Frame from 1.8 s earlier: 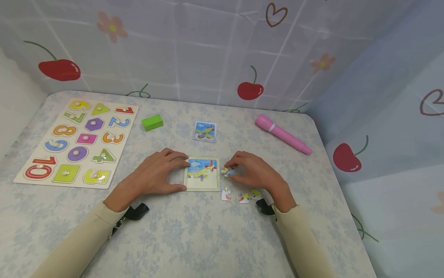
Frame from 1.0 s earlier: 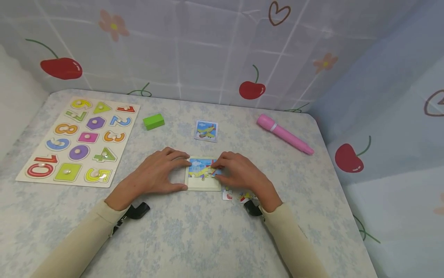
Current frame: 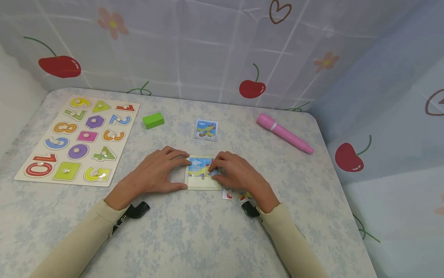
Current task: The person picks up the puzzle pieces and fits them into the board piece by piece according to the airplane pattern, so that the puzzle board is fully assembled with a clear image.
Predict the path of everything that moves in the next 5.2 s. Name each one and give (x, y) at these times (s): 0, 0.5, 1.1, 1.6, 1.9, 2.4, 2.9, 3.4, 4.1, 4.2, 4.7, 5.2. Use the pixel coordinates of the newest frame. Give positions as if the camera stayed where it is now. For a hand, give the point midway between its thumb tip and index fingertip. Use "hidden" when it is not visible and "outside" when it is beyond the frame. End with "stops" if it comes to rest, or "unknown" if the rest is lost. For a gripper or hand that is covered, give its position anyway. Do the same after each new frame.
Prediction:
white puzzle piece with red patch: (228, 195) (228, 195) (228, 195) (227, 193) (226, 193) (221, 188) (207, 182) (199, 182) (194, 182) stops
right hand: (214, 176) (215, 176) (227, 185) (227, 196) (228, 195) (222, 190) (209, 183) (200, 183) (194, 183) (194, 184) (194, 184) (203, 180)

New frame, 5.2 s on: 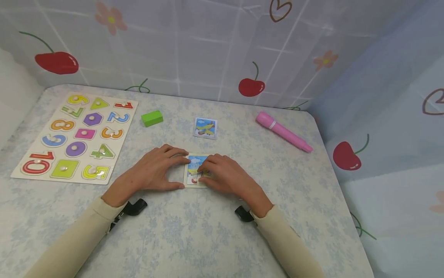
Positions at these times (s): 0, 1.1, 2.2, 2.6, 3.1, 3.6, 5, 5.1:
red, yellow and white puzzle piece: hidden (243, 196) (244, 194) (244, 194) (237, 189) (226, 186) (203, 179) (203, 179)
right hand: (202, 178) (235, 179) (245, 196) (245, 196) (238, 192) (228, 188) (204, 182) (204, 183)

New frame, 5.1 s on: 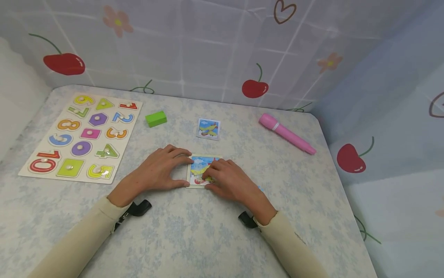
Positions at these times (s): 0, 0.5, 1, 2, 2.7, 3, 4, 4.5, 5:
yellow and white puzzle piece: (258, 192) (258, 192) (258, 192) (258, 192) (258, 192) (258, 192) (257, 190) (249, 185) (240, 183)
right hand: (207, 184) (206, 183) (207, 183) (232, 180) (251, 186) (255, 190) (257, 193) (248, 188) (239, 186)

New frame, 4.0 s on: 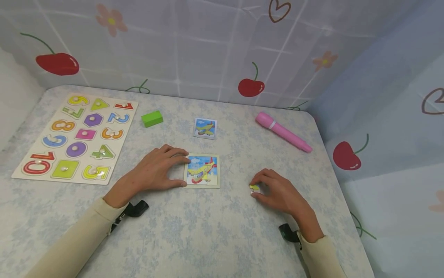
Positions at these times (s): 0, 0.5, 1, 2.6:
yellow and white puzzle piece: (255, 188) (246, 184) (237, 182) hidden
right hand: (254, 192) (246, 187) (236, 185) unknown

